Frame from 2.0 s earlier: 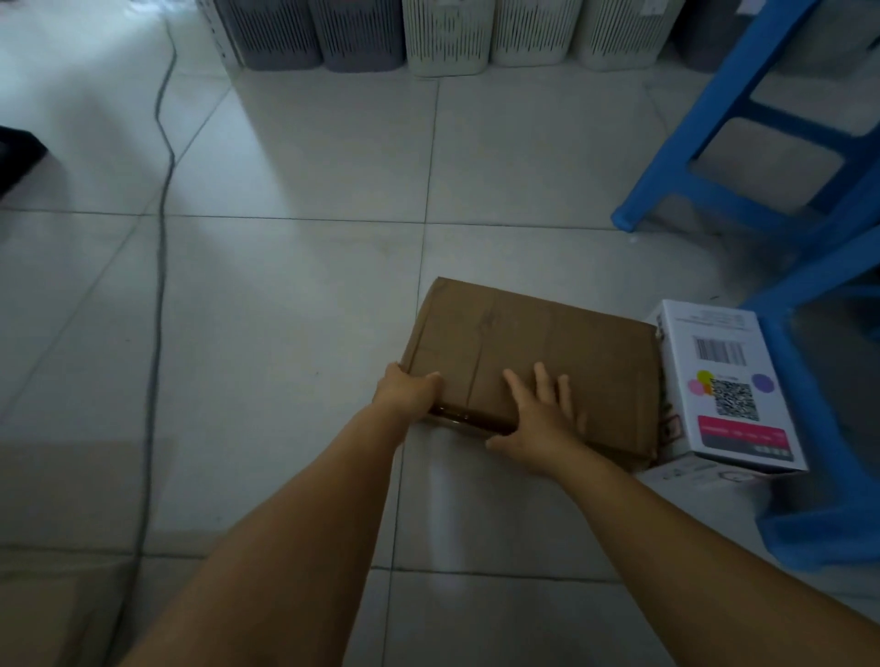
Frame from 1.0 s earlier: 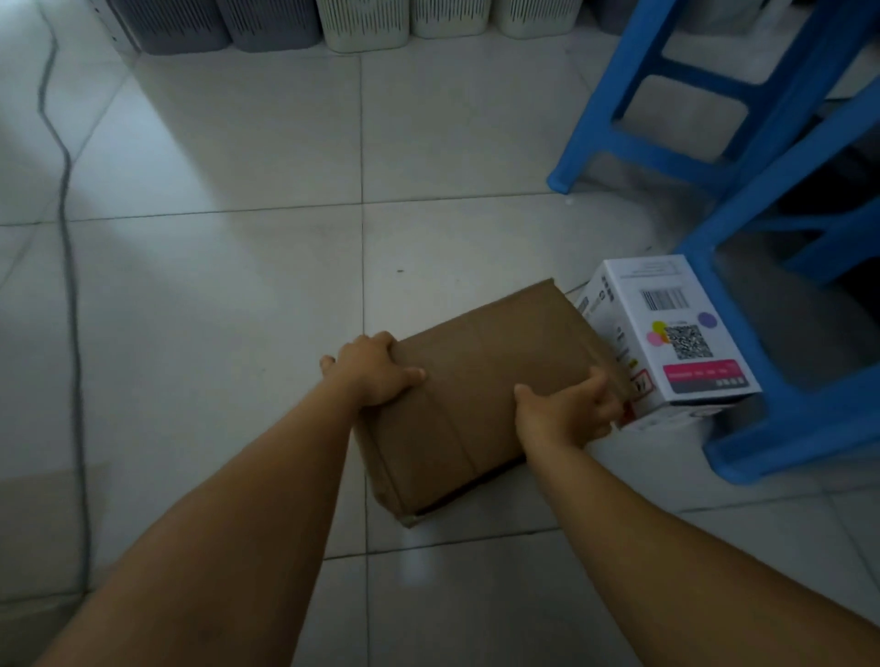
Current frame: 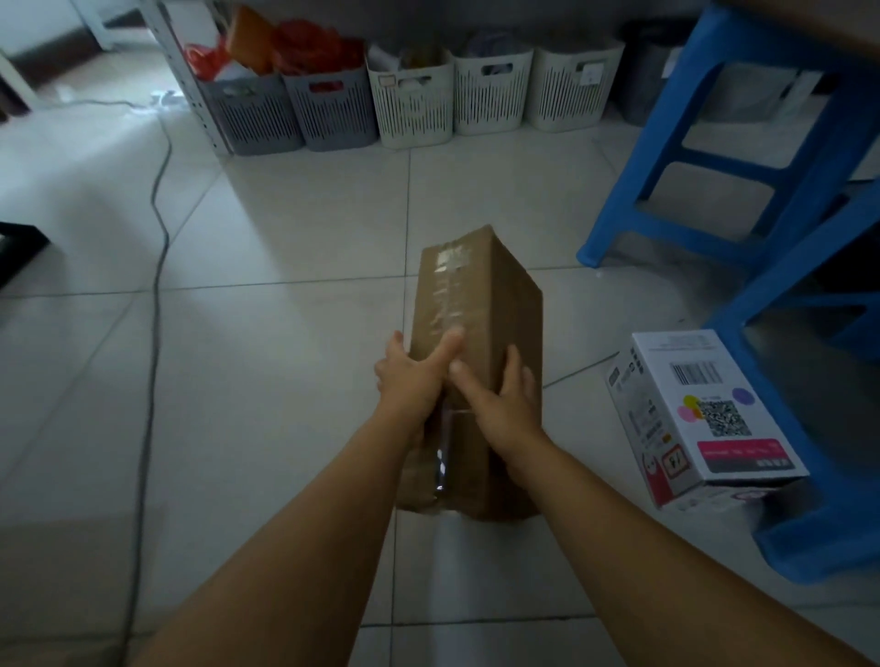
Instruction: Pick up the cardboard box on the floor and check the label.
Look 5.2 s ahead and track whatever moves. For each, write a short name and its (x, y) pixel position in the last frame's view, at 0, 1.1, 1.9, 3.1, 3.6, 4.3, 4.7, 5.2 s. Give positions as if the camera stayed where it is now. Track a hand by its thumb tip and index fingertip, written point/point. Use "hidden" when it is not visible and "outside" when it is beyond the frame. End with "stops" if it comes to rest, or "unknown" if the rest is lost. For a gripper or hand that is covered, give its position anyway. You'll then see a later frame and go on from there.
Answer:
brown cardboard box: (474, 371) (497, 400) (500, 410) (485, 414) (467, 317) (468, 318) (480, 280) (480, 252)
left hand: (463, 324)/(415, 330) (438, 350)/(446, 357) (436, 351)/(377, 279) (472, 439)/(465, 302) (455, 323)/(380, 289) (398, 320)/(414, 332) (403, 289)/(410, 294) (397, 247)/(431, 271)
right hand: (448, 361)/(506, 341) (521, 397)/(556, 347) (513, 392)/(521, 319) (474, 443)/(453, 329) (466, 339)/(495, 239) (525, 321)/(523, 302) (551, 298)/(527, 294) (561, 240)/(515, 266)

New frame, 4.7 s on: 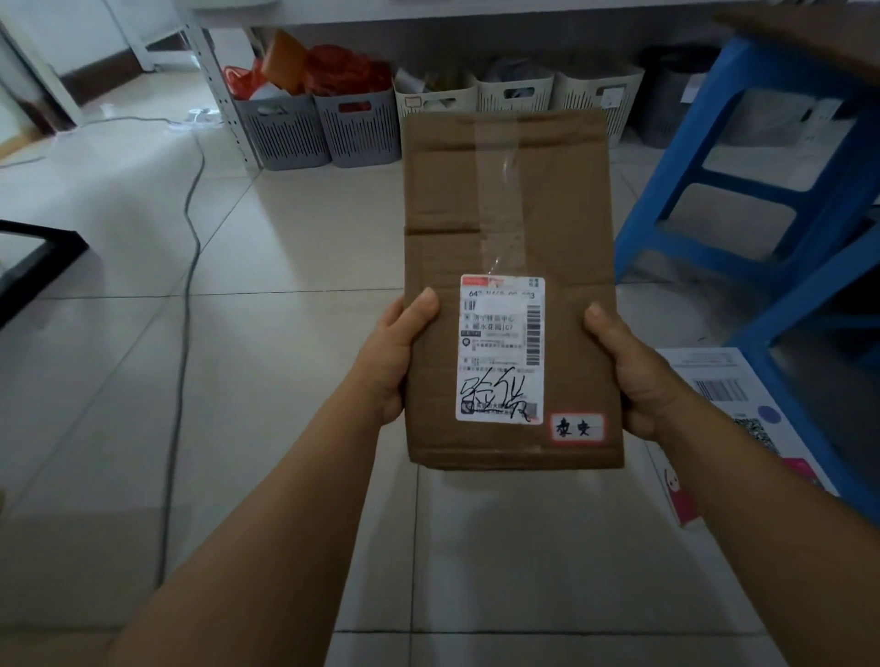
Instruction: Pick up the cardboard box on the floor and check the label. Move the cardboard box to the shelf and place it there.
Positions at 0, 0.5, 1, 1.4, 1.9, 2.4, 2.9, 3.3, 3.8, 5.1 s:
brown cardboard box: (512, 292) (514, 266) (512, 312) (469, 247) hidden hidden hidden hidden hidden hidden
left hand: (439, 298)/(441, 304) (435, 258)/(464, 282) (434, 299)/(449, 327) (313, 231)/(327, 280) unknown
right hand: (582, 310)/(555, 307) (594, 255)/(547, 279) (575, 278)/(538, 306) (587, 142)/(521, 190) unknown

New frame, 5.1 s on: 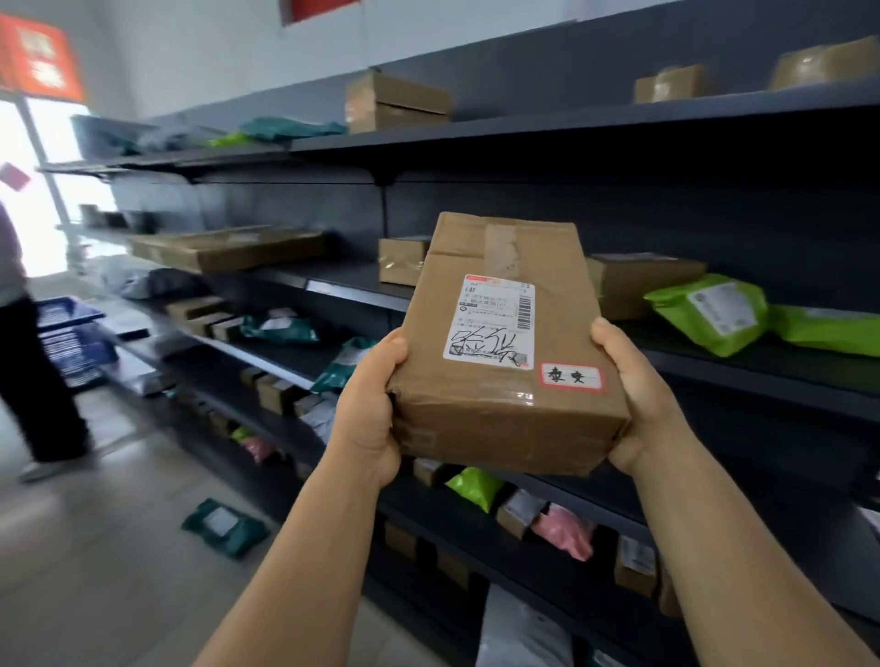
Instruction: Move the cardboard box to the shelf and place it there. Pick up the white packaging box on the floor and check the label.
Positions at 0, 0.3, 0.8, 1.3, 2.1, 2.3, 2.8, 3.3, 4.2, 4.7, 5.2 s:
brown cardboard box: (506, 344) (373, 325) (242, 297) (245, 256) (306, 238) (321, 245) (310, 246) (285, 240) hidden hidden hidden
left hand: (407, 341)/(437, 328) (280, 327)/(309, 324) (141, 293)/(184, 299) (189, 247)/(202, 251) (282, 220)/(289, 232) (295, 226)/(304, 237) (282, 218)/(296, 231) (291, 205)/(296, 203) (433, 308)/(448, 326) (734, 556)/(762, 586) outside
right hand: (590, 324)/(555, 337) (443, 302)/(421, 317) (299, 272)/(300, 288) (279, 232)/(281, 246) (325, 225)/(319, 229) (340, 234)/(353, 239) (341, 217)/(356, 241) (334, 209)/(340, 222) (455, 328)/(459, 340) outside outside

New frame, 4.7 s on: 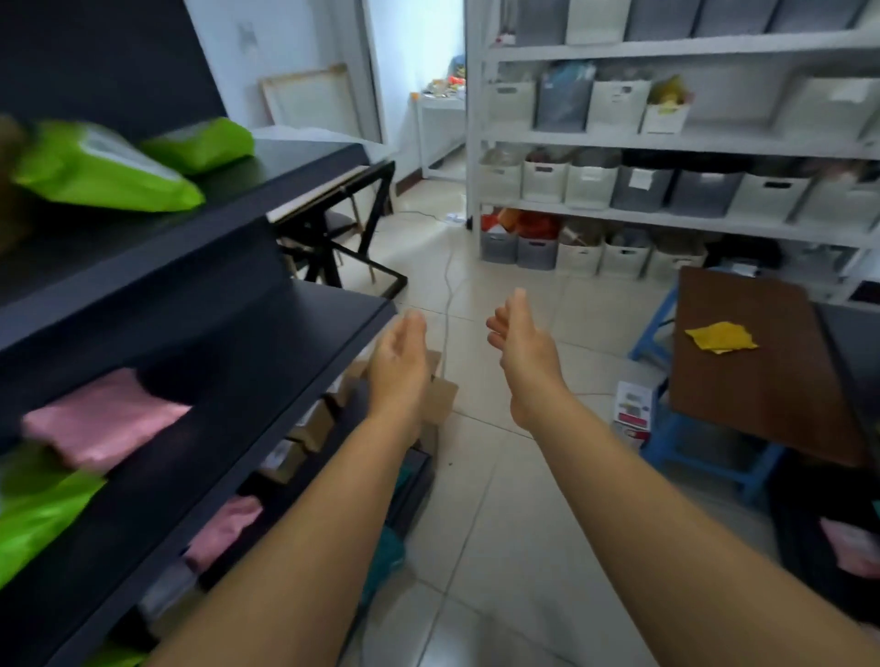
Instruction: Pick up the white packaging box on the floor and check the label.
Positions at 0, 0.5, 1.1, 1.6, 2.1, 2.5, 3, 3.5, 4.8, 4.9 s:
white packaging box with pink print: (633, 411) (633, 411) (633, 411) (633, 411) (633, 411) (629, 410) (612, 403) (597, 372) (591, 391) (591, 390)
left hand: (412, 308)/(411, 317) (543, 274)/(537, 290) (578, 264)/(582, 277) (590, 305)/(588, 318) (592, 361)/(591, 368) (600, 381)/(600, 392) (581, 372)/(578, 382) (579, 361)/(586, 372) (564, 399)/(581, 371) (564, 398)/(581, 371)
right hand: (515, 294)/(492, 309) (618, 267)/(603, 288) (629, 268)/(618, 286) (622, 316)/(620, 331) (611, 375)/(626, 384) (614, 398)/(636, 397) (602, 397)/(632, 390) (601, 374)/(609, 373) (576, 397)/(573, 379) (575, 396)/(572, 378)

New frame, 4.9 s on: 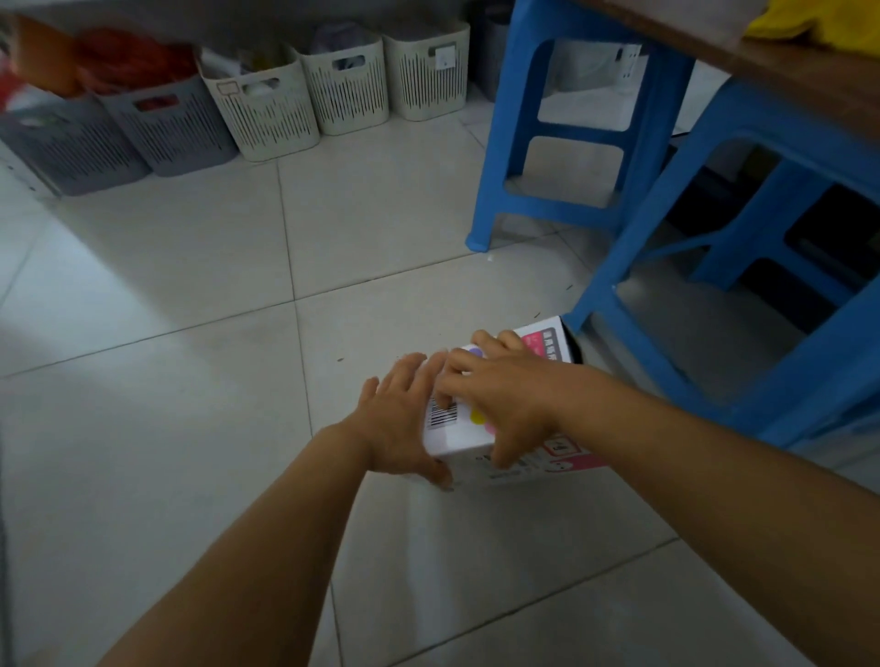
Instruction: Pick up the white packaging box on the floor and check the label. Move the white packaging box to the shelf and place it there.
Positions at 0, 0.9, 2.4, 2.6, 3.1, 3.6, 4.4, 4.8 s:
white packaging box with pink print: (512, 403) (418, 310) (470, 232) (491, 133) hidden hidden hidden hidden
left hand: (454, 477)/(443, 354) (415, 367)/(412, 346) (428, 263)/(441, 259) (440, 168)/(454, 184) unknown
right hand: (490, 461)/(439, 401) (452, 321)/(485, 258) (517, 211)/(476, 222) (555, 91)/(493, 138) unknown

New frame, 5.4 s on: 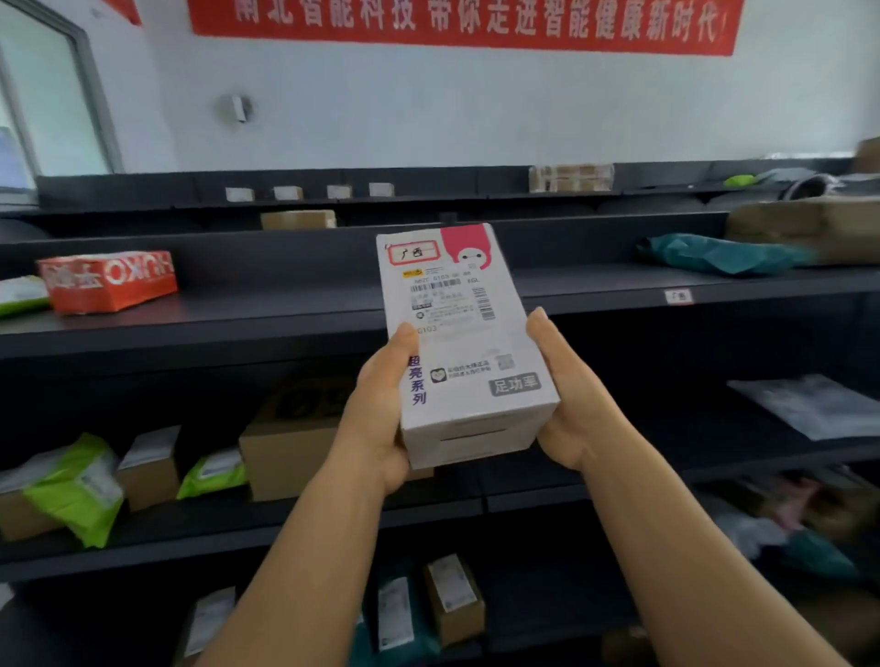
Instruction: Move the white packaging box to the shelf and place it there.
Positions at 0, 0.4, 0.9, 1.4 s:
white packaging box with pink print: (463, 342) (598, 351) (692, 312) (688, 214)
left hand: (414, 332)/(443, 330) (550, 342)/(571, 341) (666, 317)/(634, 309) (662, 184)/(680, 204)
right hand: (532, 313)/(483, 328) (673, 333)/(614, 343) (764, 297)/(701, 307) (749, 181)/(701, 194)

